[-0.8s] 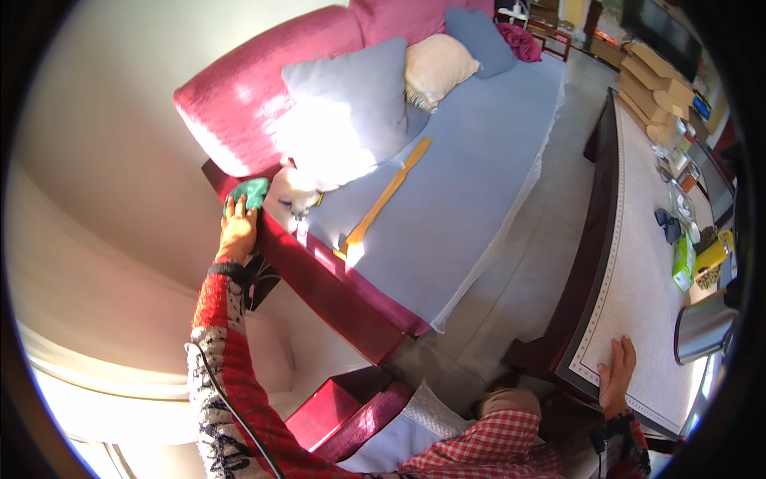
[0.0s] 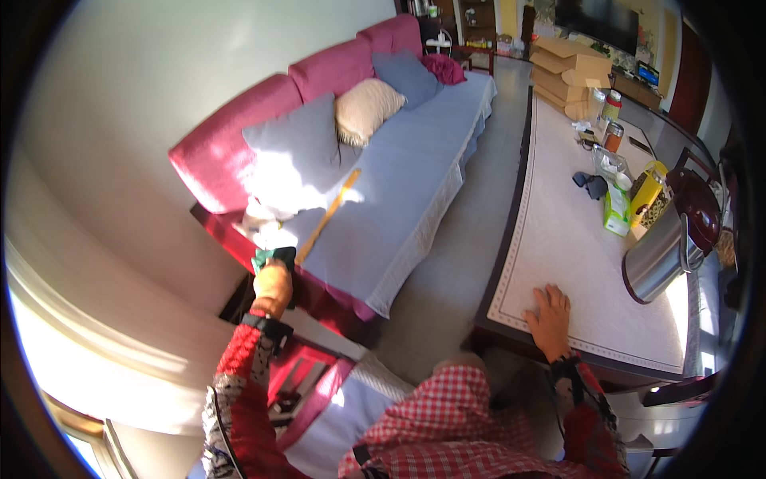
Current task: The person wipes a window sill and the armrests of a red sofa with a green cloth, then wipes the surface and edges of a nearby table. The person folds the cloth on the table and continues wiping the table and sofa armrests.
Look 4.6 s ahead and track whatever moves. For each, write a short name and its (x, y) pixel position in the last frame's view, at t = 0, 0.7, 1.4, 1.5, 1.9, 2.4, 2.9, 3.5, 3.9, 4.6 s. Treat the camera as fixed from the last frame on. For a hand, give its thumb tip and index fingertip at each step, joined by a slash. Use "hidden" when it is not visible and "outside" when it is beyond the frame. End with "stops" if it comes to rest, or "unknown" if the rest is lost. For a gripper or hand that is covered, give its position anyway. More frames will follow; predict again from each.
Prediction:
green cleaning cloth: (275, 257) (325, 299) (360, 328) (363, 329) (368, 333) (333, 288) (290, 256) (226, 226) (213, 217) (231, 236)
left hand: (286, 274)/(278, 266) (330, 324)/(329, 315) (363, 343)/(363, 335) (366, 345)/(366, 338) (370, 351)/(368, 346) (317, 293)/(316, 288) (300, 272)/(290, 254) (233, 232)/(221, 226) (214, 222)/(213, 224) (238, 247)/(237, 234)
right hand: (527, 313)/(538, 292) (526, 311)/(537, 290) (529, 316)/(540, 293) (530, 317)/(541, 294) (532, 318)/(543, 294) (534, 312)/(543, 290) (538, 311)/(545, 289) (552, 321)/(556, 296) (546, 322)/(554, 298) (517, 320)/(531, 297)

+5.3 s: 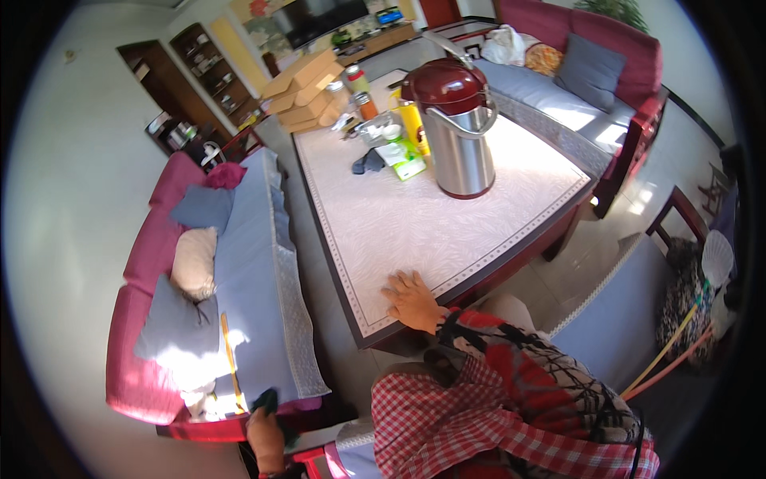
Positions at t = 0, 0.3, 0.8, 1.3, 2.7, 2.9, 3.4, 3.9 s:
green cleaning cloth: (267, 405) (362, 362) (428, 363) (434, 368) (462, 363) (461, 361) (531, 240) (527, 211)
left hand: (273, 414)/(270, 411) (332, 376)/(342, 353) (416, 366)/(414, 352) (417, 377)/(417, 366) (454, 372)/(431, 337) (453, 369)/(423, 333) (416, 368)/(401, 349) (471, 354)/(467, 339)
right hand: (386, 313)/(382, 291) (402, 344)/(387, 344) (433, 355)/(423, 356) (439, 361)/(431, 356) (486, 321)/(466, 307) (483, 345)/(456, 333) (537, 252)/(541, 231) (522, 218)/(534, 202)

